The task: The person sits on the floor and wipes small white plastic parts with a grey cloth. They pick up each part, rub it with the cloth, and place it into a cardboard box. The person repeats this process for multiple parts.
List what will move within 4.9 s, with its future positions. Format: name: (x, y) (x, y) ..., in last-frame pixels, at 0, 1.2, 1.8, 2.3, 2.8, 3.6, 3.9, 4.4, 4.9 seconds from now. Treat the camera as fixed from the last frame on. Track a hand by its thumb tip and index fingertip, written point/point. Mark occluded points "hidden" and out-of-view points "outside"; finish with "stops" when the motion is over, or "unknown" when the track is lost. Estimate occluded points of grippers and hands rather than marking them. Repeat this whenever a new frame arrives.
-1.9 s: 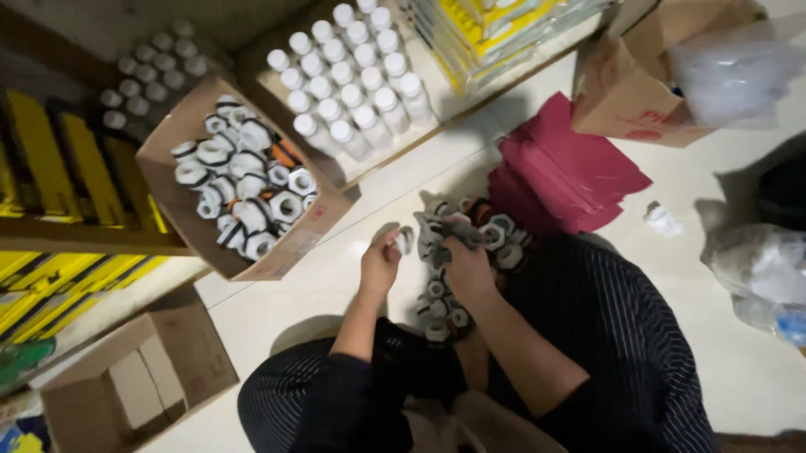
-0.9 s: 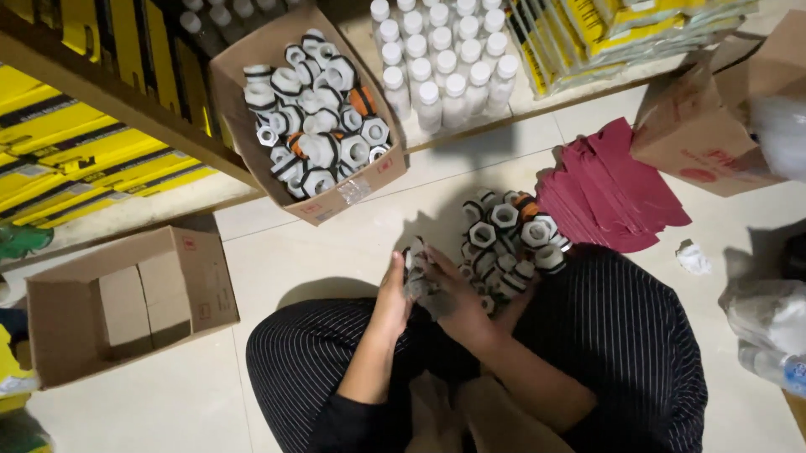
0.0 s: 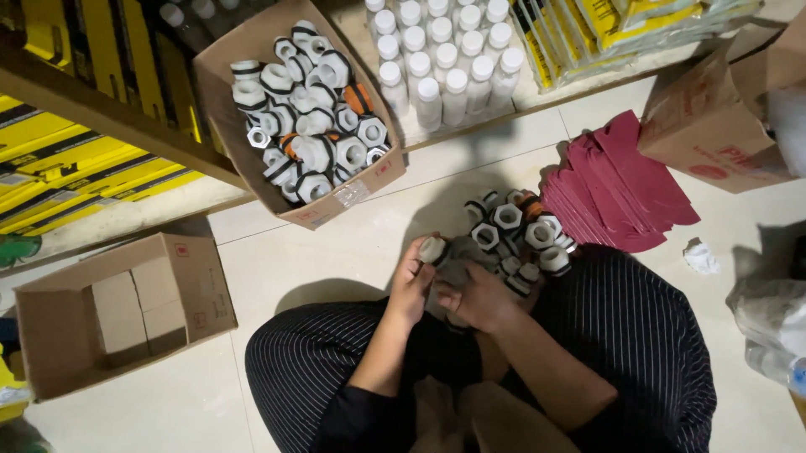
grey cloth: (456, 269) (452, 283) (435, 280) (448, 258) (539, 220) (461, 260) (447, 285) (442, 292) (446, 278)
white plastic fitting with black ring: (433, 250) (422, 277) (419, 265) (455, 295) (404, 234) (220, 78) stops
white plastic fitting with black ring: hidden hidden hidden hidden hidden (420, 255) (420, 260) (420, 271) (422, 272)
left hand: (428, 261)/(432, 236) (439, 289)/(421, 256) (416, 256)/(427, 241) (452, 316)/(450, 278) (422, 254)/(413, 233) (412, 252)/(423, 238) (405, 254)/(416, 242) (406, 255)/(417, 249) (421, 264)/(422, 247)
right hand: (454, 257)/(442, 261) (448, 265)/(442, 270) (438, 288)/(440, 242) (470, 246)/(457, 256) (555, 219)/(529, 224) (449, 267)/(467, 259) (444, 250)/(447, 244) (430, 273)/(436, 266) (433, 275)/(438, 265)

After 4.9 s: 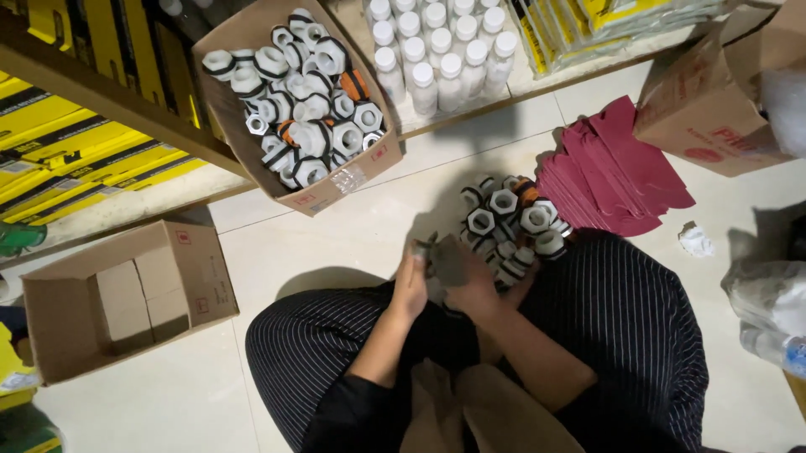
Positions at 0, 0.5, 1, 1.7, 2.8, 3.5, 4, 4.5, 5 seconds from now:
grey cloth: (445, 262) (431, 273) (474, 238) (501, 209) (441, 275) (466, 245) (482, 240) (525, 215) (490, 236)
white plastic fitting with black ring: (421, 255) (419, 259) (388, 254) hidden hidden hidden hidden hidden hidden
white plastic fitting with black ring: hidden hidden hidden hidden (422, 256) (430, 233) (419, 265) (402, 214) hidden
left hand: (419, 247)/(420, 231) (399, 226)/(419, 236) (380, 248)/(382, 239) (471, 286)/(455, 269) (413, 242)/(431, 254) (432, 247)/(435, 244) (436, 279)/(416, 267) (415, 224)/(408, 214) (429, 241)/(436, 244)
right hand: (431, 258)/(437, 249) (423, 277)/(426, 247) (458, 239)/(457, 239) (512, 197)/(500, 199) (447, 236)/(446, 240) (446, 241)/(451, 240) (463, 230)/(490, 221) (539, 209)/(522, 211) (495, 226)/(481, 231)

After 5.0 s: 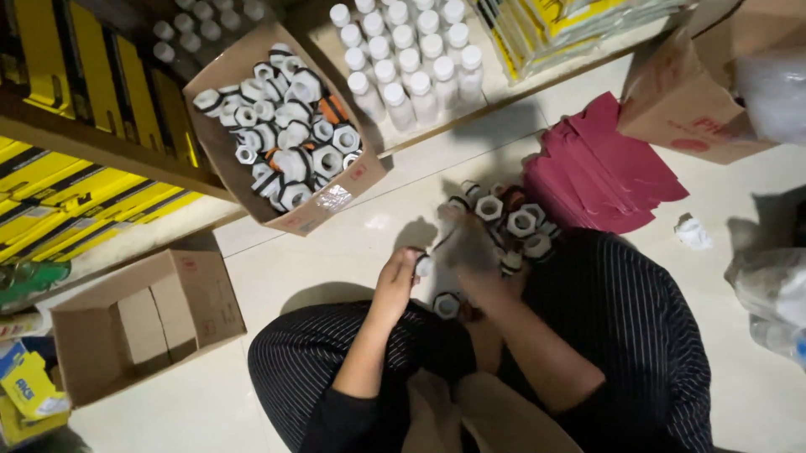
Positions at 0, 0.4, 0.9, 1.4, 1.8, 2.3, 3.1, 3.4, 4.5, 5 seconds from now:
grey cloth: (469, 243) (427, 282) (466, 242) (435, 264) (474, 231) (543, 216) (498, 224) (471, 230) (447, 248) (472, 223)
white plastic fitting with black ring: (421, 264) (415, 279) (426, 263) (418, 274) (401, 270) hidden hidden hidden hidden hidden
white plastic fitting with black ring: hidden hidden hidden hidden hidden hidden hidden (431, 271) (436, 255) (276, 205)
left hand: (412, 252)/(421, 254) (407, 268)/(418, 258) (419, 264)/(424, 255) (419, 263)/(432, 258) (395, 275)/(397, 269) (458, 287)/(452, 269) (475, 296)/(462, 290) (412, 254)/(430, 256) (433, 263)/(430, 251) (299, 214)/(281, 211)
right hand: (472, 233)/(460, 239) (415, 276)/(430, 252) (452, 253)/(474, 243) (427, 242)/(433, 248) (444, 243)/(461, 229) (545, 194)/(529, 212) (485, 204)/(467, 217) (456, 217)/(449, 223) (440, 238)/(431, 252) (482, 218)/(470, 234)

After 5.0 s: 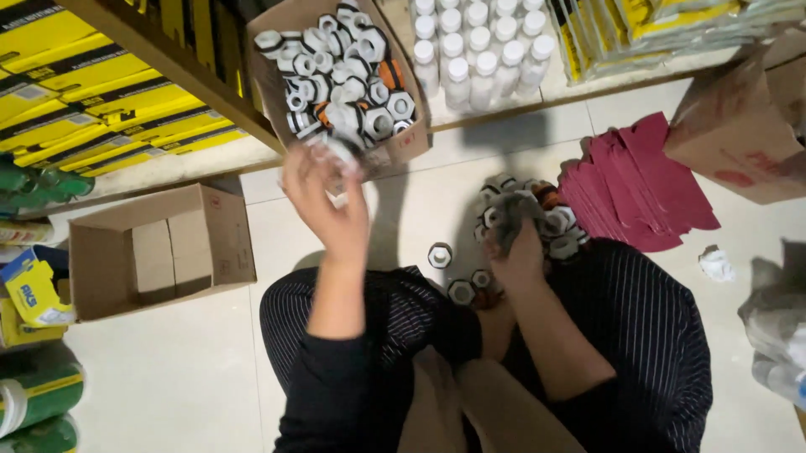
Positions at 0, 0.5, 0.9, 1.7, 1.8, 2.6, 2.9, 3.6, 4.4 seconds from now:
grey cloth: (511, 216) (542, 215) (524, 208) (471, 240) (464, 245) (488, 231) (573, 208) (566, 199) (469, 248)
white plastic fitting with black ring: hidden hidden hidden (438, 240) (435, 240) (422, 227) hidden hidden hidden
orange and white plastic fitting: (485, 298) (485, 298) (485, 298) (485, 298) (485, 298) (485, 298) (485, 298) (469, 291) (452, 283)
left hand: (357, 171)/(342, 163) (494, 295)/(491, 274) (489, 277)/(479, 266) (421, 223)/(432, 221) (419, 225)/(436, 226) (420, 235)/(409, 213) (396, 176)/(359, 139) (495, 290)/(494, 274) (467, 249)/(457, 257)
right hand: (521, 214)/(507, 226) (557, 205)/(535, 222) (536, 197)/(517, 205) (457, 230)/(473, 238) (445, 242)/(467, 231) (474, 236)/(486, 230) (546, 207)/(561, 203) (547, 196)/(574, 205) (467, 248)/(478, 247)

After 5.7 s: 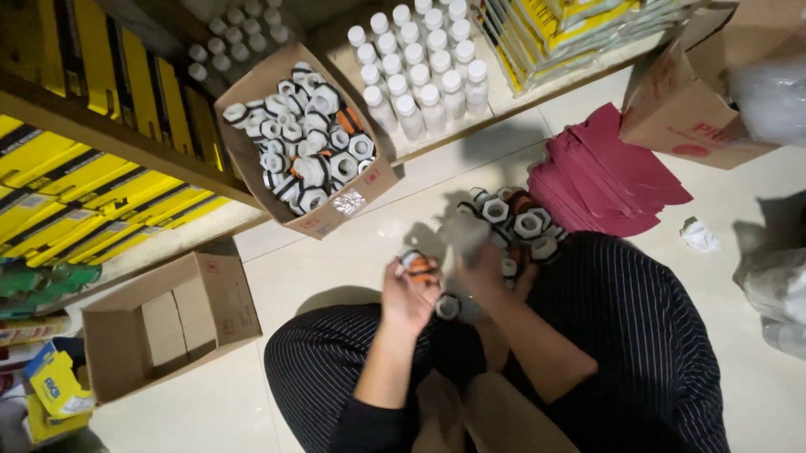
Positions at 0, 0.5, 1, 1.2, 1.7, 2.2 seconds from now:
grey cloth: (466, 235) (613, 194) (570, 195) (573, 191) (624, 182) (594, 179)
orange and white plastic fitting: (419, 267) (347, 124) stops
bunch of white plastic fittings: (506, 226) (506, 226) (491, 218) (469, 225) (431, 243) (445, 231)
left hand: (392, 251)/(413, 257) (450, 214)/(415, 178) (538, 235)/(537, 215) (513, 249)/(510, 233) (489, 260)/(487, 250) (548, 230)/(547, 238)
right hand: (452, 248)/(469, 243) (617, 175)/(570, 191) (590, 186)/(555, 189) (596, 185)/(561, 186) (652, 173)/(611, 173) (616, 170)/(578, 173)

